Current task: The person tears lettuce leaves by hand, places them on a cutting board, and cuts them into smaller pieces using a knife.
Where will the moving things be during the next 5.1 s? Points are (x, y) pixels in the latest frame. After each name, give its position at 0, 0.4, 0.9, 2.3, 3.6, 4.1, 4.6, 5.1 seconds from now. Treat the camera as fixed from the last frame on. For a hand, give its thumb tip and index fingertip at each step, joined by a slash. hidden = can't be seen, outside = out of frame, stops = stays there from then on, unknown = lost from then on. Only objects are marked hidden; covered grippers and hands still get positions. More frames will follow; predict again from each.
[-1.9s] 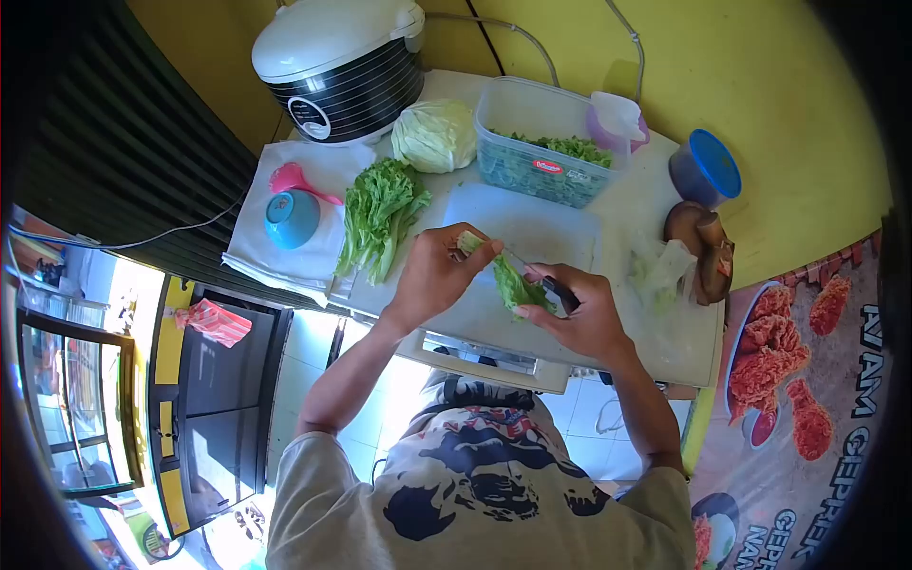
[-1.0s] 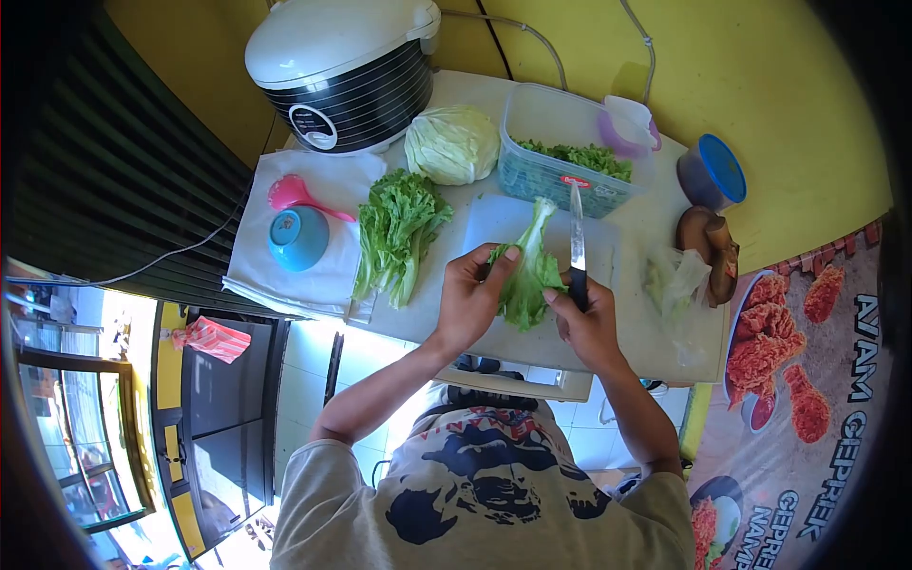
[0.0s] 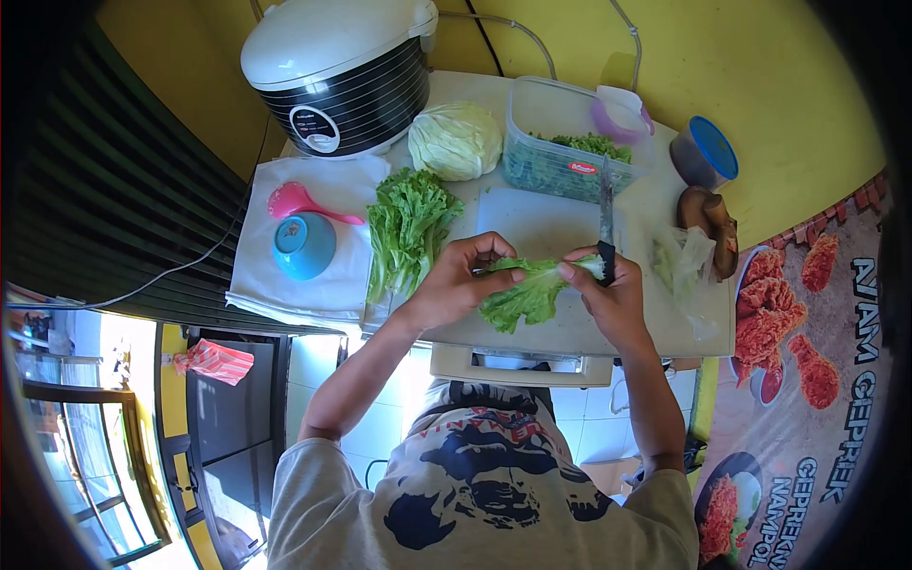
small kitchen knife with black handle: (606, 228) (589, 235) (585, 224) (571, 222) (562, 263) (572, 260) (554, 269) (548, 271)
green lettuce leaf: (527, 288) (528, 287) (531, 263) (532, 243) (524, 251) stops
left hand: (520, 276)/(515, 270) (518, 269)/(514, 265) (517, 237)/(513, 243) (521, 269)/(529, 246) (518, 284)/(539, 251) (521, 284)/(538, 252) (525, 292)/(530, 263) (521, 289)/(527, 264)
right hand: (559, 271)/(563, 264) (559, 278)/(564, 262) (571, 267)/(569, 255) (577, 258)/(579, 222) (588, 314)/(577, 267) (596, 309)/(588, 262) (580, 322)/(571, 278) (575, 328)/(563, 280)

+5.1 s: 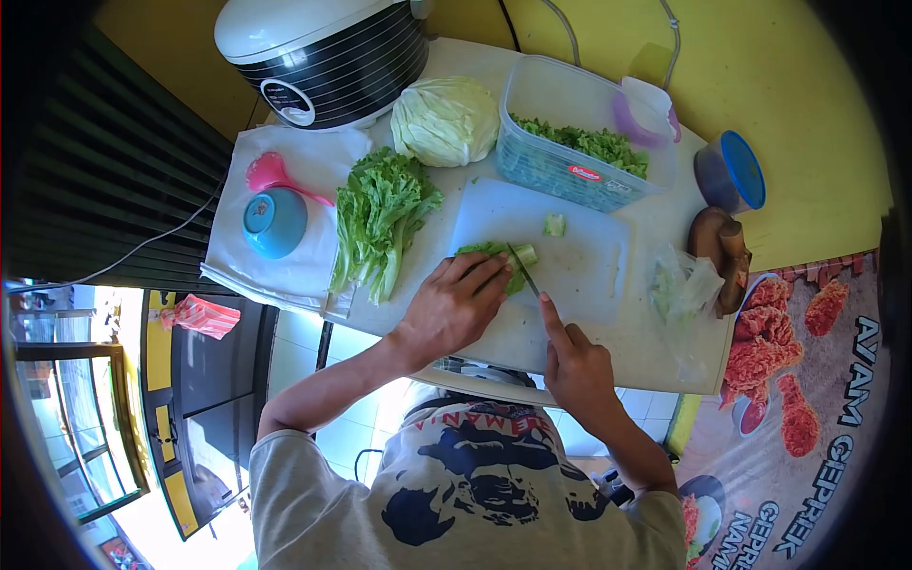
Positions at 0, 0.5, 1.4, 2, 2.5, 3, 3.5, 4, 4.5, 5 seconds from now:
small kitchen knife with black handle: (530, 281) (541, 281) (539, 290) (579, 244) (549, 247) (544, 256) (731, 289) (725, 298) (744, 309) (688, 294)
green lettuce leaf: (499, 261) (497, 262) (497, 256) (498, 246) (495, 248) (495, 263) (490, 256) (493, 265) (489, 255) (533, 269)
left hand: (496, 298)/(506, 272) (496, 298)/(507, 272) (501, 290)/(513, 263) (490, 275)/(511, 247) (494, 284)/(510, 247) (484, 275)/(486, 239) (477, 254)/(471, 219) (487, 253)/(482, 240) (477, 238)/(478, 208) (519, 260)/(537, 214)
right hand: (550, 346)/(543, 295) (561, 344)/(557, 295) (555, 354)/(557, 305) (602, 287)/(599, 255) (557, 270)/(571, 232) (561, 278)/(566, 265) (716, 309)/(722, 303) (708, 333)/(712, 326) (716, 339)/(715, 334) (643, 305)/(661, 262)

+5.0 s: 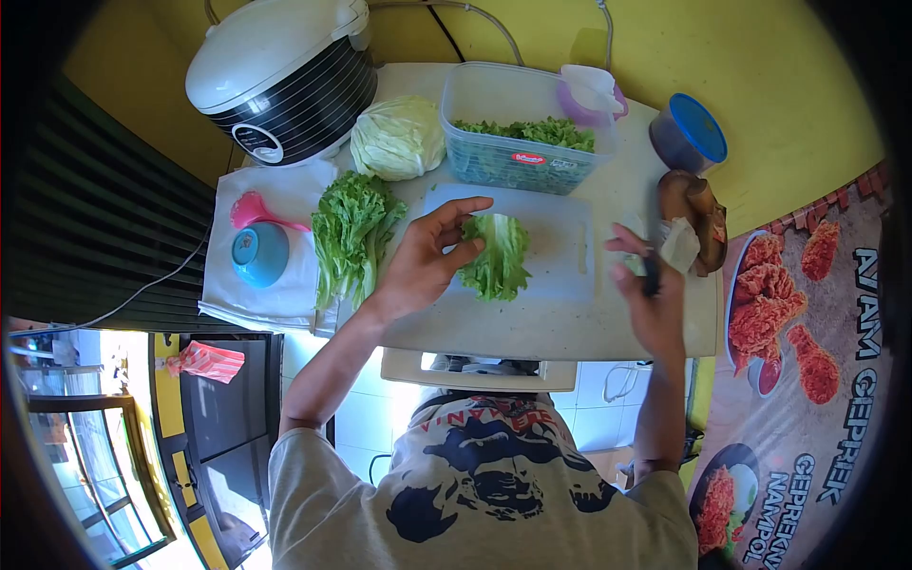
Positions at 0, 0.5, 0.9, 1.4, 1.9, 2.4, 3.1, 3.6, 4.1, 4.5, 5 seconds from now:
small kitchen knife with black handle: (651, 249) (520, 217) (520, 214) (504, 214) (499, 246) (494, 241) (507, 257) (532, 269) (543, 244) (522, 201) (524, 187)
green lettuce leaf: (494, 255) (495, 257) (492, 241) (487, 240) (490, 240) (489, 239) (491, 243) (488, 245) (474, 258) (483, 261) (479, 235)
left hand: (479, 248)/(489, 204) (492, 264)/(488, 209) (475, 246)/(478, 205) (473, 248)/(463, 234) (473, 247)/(460, 238) (473, 247)/(460, 237) (475, 249)/(462, 237) (468, 250)/(462, 221) (470, 237)/(472, 206) (490, 245)/(493, 203) (479, 245)/(481, 237)
right hand: (607, 268)/(618, 225) (510, 260)/(517, 249) (514, 234)/(524, 218) (521, 233)/(524, 202) (527, 306)/(516, 256) (523, 306)/(512, 252) (549, 324)/(526, 268) (567, 323)/(552, 273) (549, 286)/(552, 245) (503, 253)/(507, 237) (501, 248)/(503, 243)

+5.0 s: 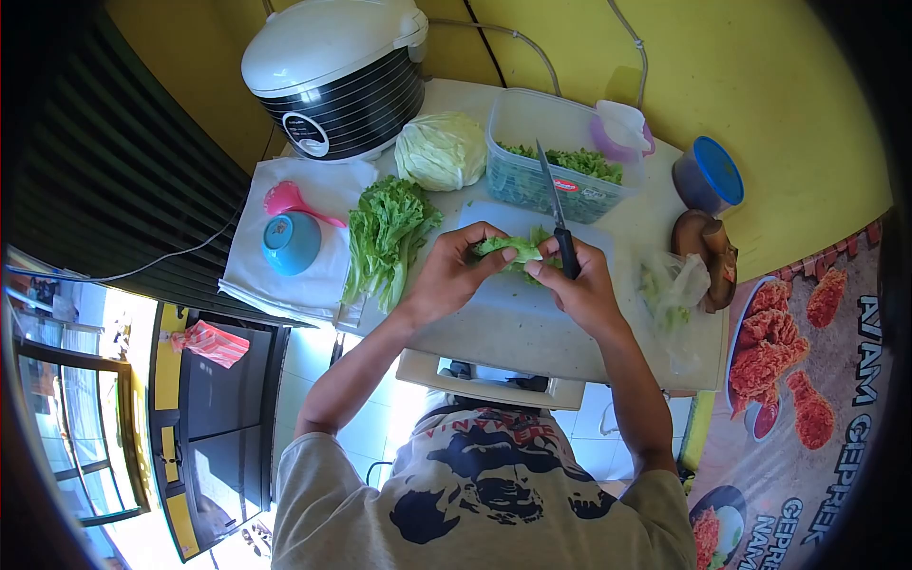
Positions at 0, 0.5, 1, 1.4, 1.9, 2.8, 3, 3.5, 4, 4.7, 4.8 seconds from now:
small kitchen knife with black handle: (557, 211) (532, 249) (552, 215) (504, 221) (523, 269) (530, 277) (528, 275) (514, 254) (551, 264) (515, 279) (513, 278)
green lettuce leaf: (510, 251) (482, 242) (504, 260) (500, 259) (502, 256) (503, 257) (503, 257) (502, 256) (496, 256) stops
left hand: (509, 260)/(512, 253) (489, 236)/(487, 225) (515, 253)/(513, 224) (496, 254)/(491, 225) (499, 255)/(497, 250) (491, 265)/(499, 253) (497, 262)/(500, 256) (497, 260)/(498, 253) (500, 260)/(497, 247) (498, 290)/(497, 263) (497, 290)/(496, 263)
right hand: (530, 264)/(532, 260) (533, 281)/(532, 254) (526, 254)/(529, 243) (520, 250)/(525, 237) (539, 327)/(535, 282) (556, 334)/(546, 293) (552, 334)/(543, 291) (538, 314)/(529, 265) (555, 323)/(554, 277) (535, 337)/(529, 290) (534, 337)/(527, 288)

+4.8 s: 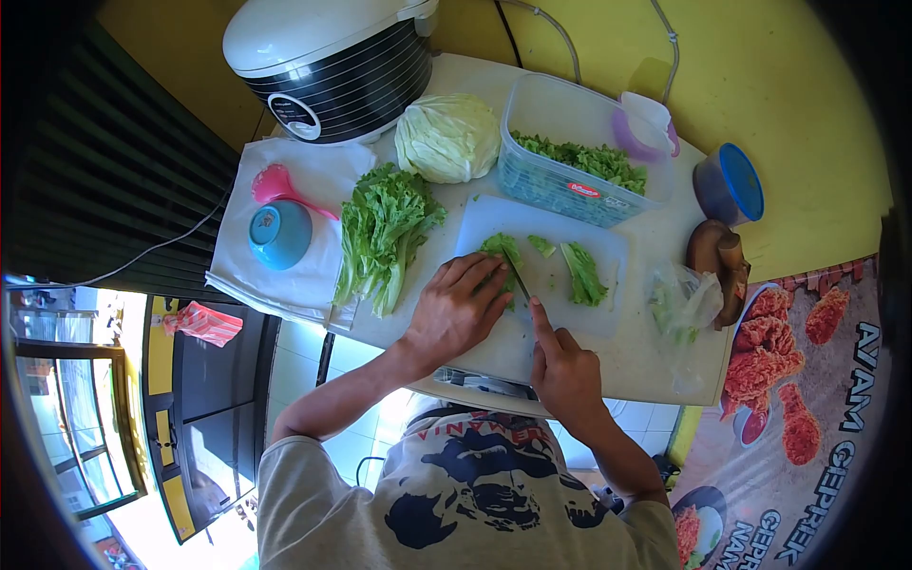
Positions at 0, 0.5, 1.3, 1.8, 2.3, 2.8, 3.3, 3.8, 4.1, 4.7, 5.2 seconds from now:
small kitchen knife with black handle: (520, 285) (520, 283) (512, 286) (499, 270) (525, 319) (540, 255) (533, 277) (526, 320) (523, 317) (508, 298) (549, 284)
green lettuce leaf: (502, 255) (499, 256) (496, 266) (492, 262) (496, 269) (491, 267) (491, 265) (488, 263) (488, 263) (486, 261) (480, 266)
left hand: (502, 298)/(503, 270) (502, 298)/(502, 268) (493, 308)/(493, 275) (488, 306)/(489, 276) (491, 307)/(490, 279) (471, 263)/(470, 229) (483, 295)/(494, 274) (489, 318)/(503, 296) (487, 318)/(501, 294) (471, 294)/(478, 267) (467, 301)/(475, 269)
right hand: (537, 348)/(534, 299) (540, 349)/(536, 300) (532, 349)/(530, 302) (519, 334)/(515, 281) (548, 382)/(542, 335) (528, 297)/(542, 275) (540, 333)/(548, 279) (546, 389)/(545, 335) (545, 389)/(540, 333) (527, 368)/(526, 312) (550, 336)/(562, 285)

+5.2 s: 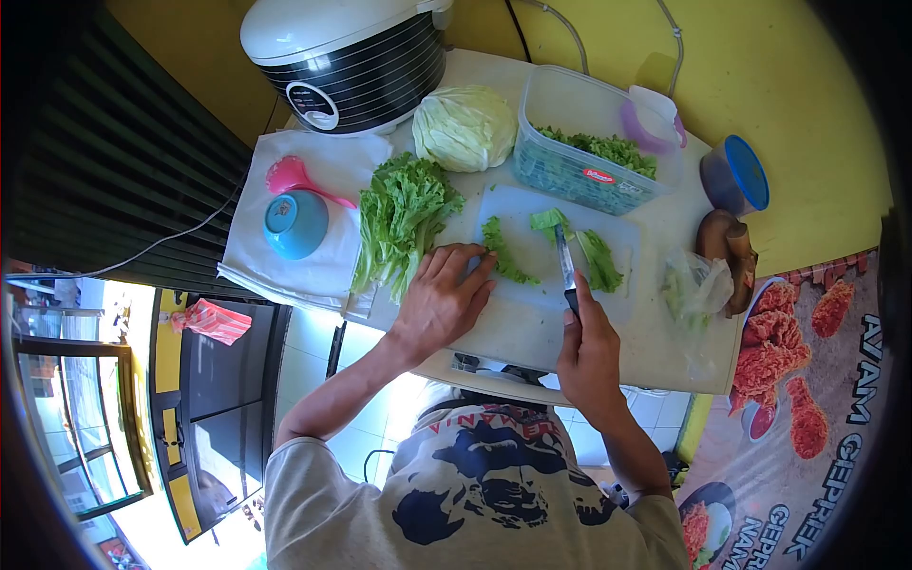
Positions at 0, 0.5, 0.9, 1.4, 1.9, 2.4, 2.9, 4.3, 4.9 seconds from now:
small kitchen knife with black handle: (567, 268) (578, 287) (506, 272) (500, 254) (532, 291) (588, 300) (559, 240) (523, 270) (539, 268)
green lettuce leaf: (499, 252) (502, 253) (500, 251) (497, 244) (497, 250) (487, 262) (533, 250) (503, 255) (499, 257)
left hand: (486, 287)/(494, 255) (483, 290)/(491, 258) (485, 291)/(490, 259) (484, 291)/(489, 258) (483, 280)/(486, 268) (479, 262)/(480, 240) (531, 262)/(531, 238) (493, 261)/(490, 253) (493, 263)/(490, 253)
right hand: (568, 320)/(580, 269) (587, 334)/(589, 283) (519, 346)/(523, 285) (524, 330)/(517, 269) (552, 357)/(548, 306) (601, 347)/(601, 304) (541, 283)/(553, 252) (547, 339)/(542, 285) (554, 341)/(558, 285)

